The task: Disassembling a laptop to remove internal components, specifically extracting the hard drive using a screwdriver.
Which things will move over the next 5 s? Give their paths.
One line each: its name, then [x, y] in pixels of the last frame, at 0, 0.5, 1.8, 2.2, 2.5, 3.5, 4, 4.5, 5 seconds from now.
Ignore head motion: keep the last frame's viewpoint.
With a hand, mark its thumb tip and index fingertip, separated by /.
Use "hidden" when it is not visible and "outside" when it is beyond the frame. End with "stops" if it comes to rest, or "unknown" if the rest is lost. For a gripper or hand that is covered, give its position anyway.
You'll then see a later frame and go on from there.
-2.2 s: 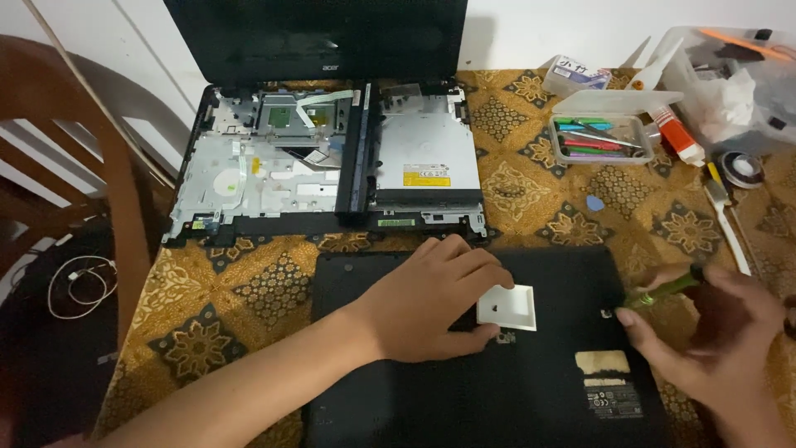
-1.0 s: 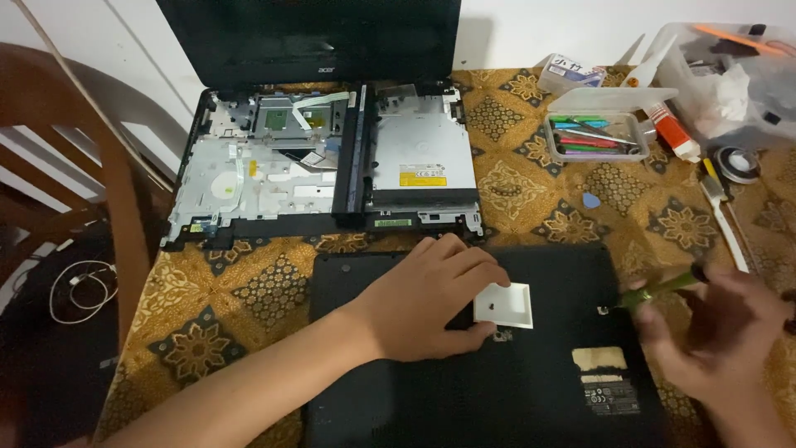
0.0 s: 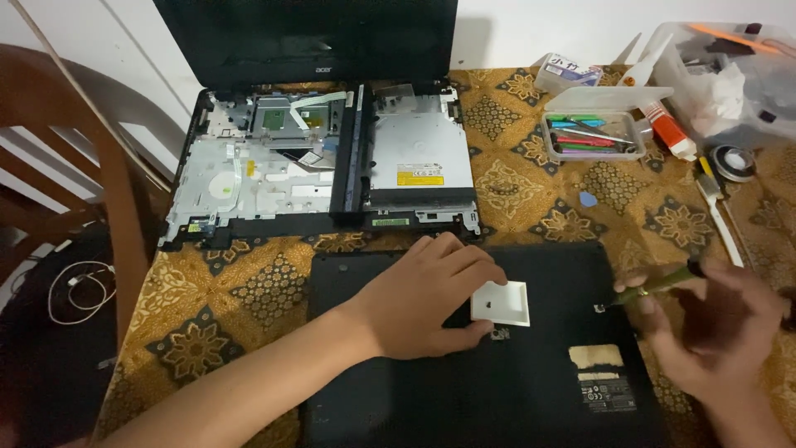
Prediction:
right hand: [638, 305]/[703, 263] [643, 305]/[703, 261] [631, 315]/[696, 267] [635, 310]/[701, 269] [630, 321]/[699, 271] [635, 304]/[698, 258] stops

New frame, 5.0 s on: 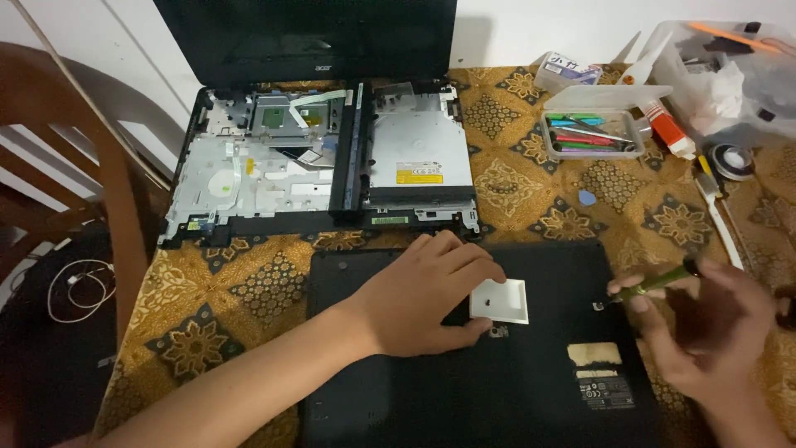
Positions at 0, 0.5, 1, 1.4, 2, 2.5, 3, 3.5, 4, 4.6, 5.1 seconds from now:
green screwdriver: [654, 283] [654, 284] [655, 284] [654, 282] [657, 277] [666, 278] [660, 243] [541, 238] [588, 227] [667, 219] [690, 230]
tiny black screw: hidden hidden hidden hidden hidden hidden [597, 279] [487, 275] [482, 296] [482, 296] hidden
left hand: [488, 325]/[503, 281] [488, 325]/[503, 281] [488, 324]/[503, 282] [487, 323]/[503, 280] [491, 323]/[505, 279] [492, 322]/[507, 278] [501, 331]/[507, 277] [492, 291]/[484, 278] [493, 332]/[497, 265] [495, 349]/[505, 278] [506, 344]/[497, 284]
right hand: [637, 306]/[698, 265] [628, 302]/[697, 264] [622, 311]/[695, 266] [626, 308]/[693, 261] [635, 299]/[700, 253] [649, 293]/[716, 247] [630, 261]/[723, 205] [526, 264]/[584, 202] [568, 242]/[630, 185] [671, 220]/[696, 159] [672, 224]/[708, 185]

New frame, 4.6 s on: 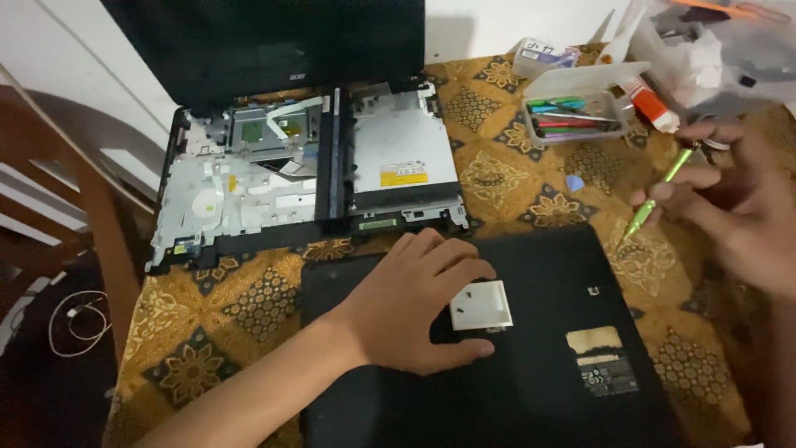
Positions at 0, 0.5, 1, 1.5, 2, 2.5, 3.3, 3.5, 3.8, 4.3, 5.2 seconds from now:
green screwdriver: [655, 197] [679, 206] [687, 202] [666, 219] [640, 244] [642, 246] [649, 251] stops
small white screw tray: [481, 306] [492, 301] [530, 192] [521, 188] stops
black drive bay cover: [542, 255] [542, 255] [542, 255] [591, 260] [591, 270] [594, 278] [599, 274] [603, 271] [603, 271] [610, 270] [613, 275]
left hand: [489, 345]/[496, 271] [504, 337]/[491, 277] [522, 212]/[525, 170] [590, 261]/[608, 253] [598, 256]/[607, 261] [603, 266]/[612, 272] [604, 264]/[608, 260] [602, 258]/[616, 259] [606, 255]/[618, 258] [615, 264]/[621, 261] [612, 258]/[614, 263]
right hand: [660, 197]/[679, 134] [660, 202]/[693, 159] [668, 199]/[703, 153] [653, 207]/[675, 184] [618, 225]/[605, 217] [617, 225]/[603, 221] [624, 230]/[602, 215] stops

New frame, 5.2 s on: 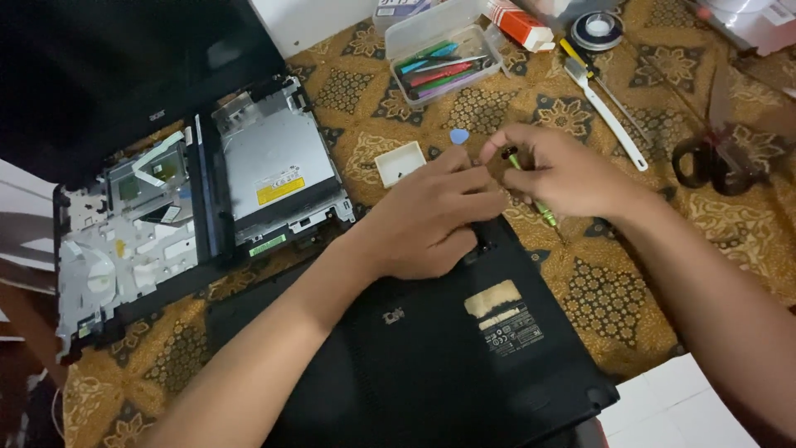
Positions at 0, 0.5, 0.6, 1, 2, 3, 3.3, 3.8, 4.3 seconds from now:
green screwdriver: [531, 189] [532, 189] [532, 188] [531, 193] [539, 194] [553, 184] [557, 161] [500, 178] [473, 244]
black drive bay cover: [476, 236] [410, 229] [382, 226] [298, 280] [306, 321] [149, 376] [160, 357] [142, 368] [142, 368]
left hand: [471, 220]/[474, 224] [437, 205]/[429, 216] [409, 208]/[406, 215] [298, 315]/[286, 282] [301, 371]/[282, 300] [149, 418]/[124, 351] [151, 415]/[157, 360] [356, 312]/[363, 282] [378, 300]/[385, 275]
right hand: [502, 176]/[478, 166] [505, 175]/[479, 165] [503, 175]/[478, 165] [506, 185]/[482, 168] [517, 187]/[490, 164] [511, 166]/[503, 149] [529, 117]/[531, 110] [463, 141]/[450, 121] [443, 278]/[425, 242]

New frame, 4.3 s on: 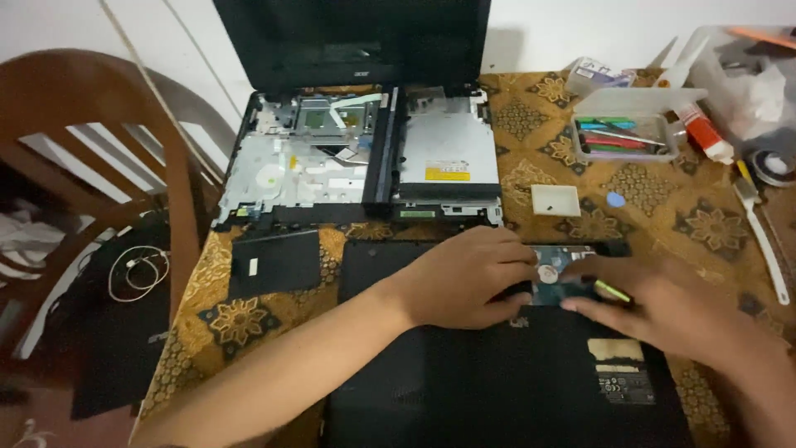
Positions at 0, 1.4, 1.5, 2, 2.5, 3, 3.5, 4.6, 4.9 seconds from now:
green screwdriver: [614, 294] [618, 262] [618, 262] [619, 258] [623, 256] [625, 251] [629, 250] [602, 297] [583, 294]
left hand: [530, 299]/[543, 282] [514, 269]/[527, 247] [514, 270]/[529, 248] [516, 271]/[527, 248] [517, 273]/[526, 250] [518, 273]/[524, 253] [518, 270]/[524, 257] [508, 253]/[528, 242] [509, 255]/[527, 236]
right hand: [571, 310]/[559, 273] [559, 292]/[607, 265] [556, 291]/[602, 245] [557, 289]/[602, 227] [560, 291]/[592, 225] [561, 288]/[589, 228] [564, 286]/[585, 232] [560, 284]/[544, 263] [551, 295]/[536, 270]

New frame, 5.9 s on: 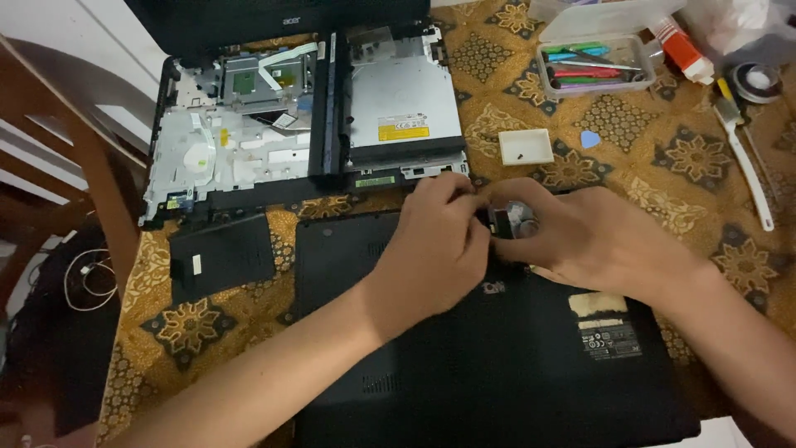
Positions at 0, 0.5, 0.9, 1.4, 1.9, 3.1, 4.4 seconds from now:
green screwdriver: [556, 257] [555, 257] [599, 226] [665, 178] [647, 193] hidden [616, 192]
hard drive with blue circuit board: [525, 221] [534, 226] [562, 223] [552, 203] [169, 265] [221, 269] [255, 274]
left hand: [481, 217]/[484, 208] [494, 218]/[508, 197] [518, 225]/[511, 175] [515, 229]/[530, 205] [142, 237]/[182, 223] [228, 319]/[192, 239] [281, 337]/[254, 243]
right hand: [515, 242]/[502, 221] [525, 244]/[530, 212] [565, 222]/[554, 181] [574, 180]/[598, 209] [576, 173]/[568, 168] [564, 204]/[557, 185] [578, 199]/[589, 186]

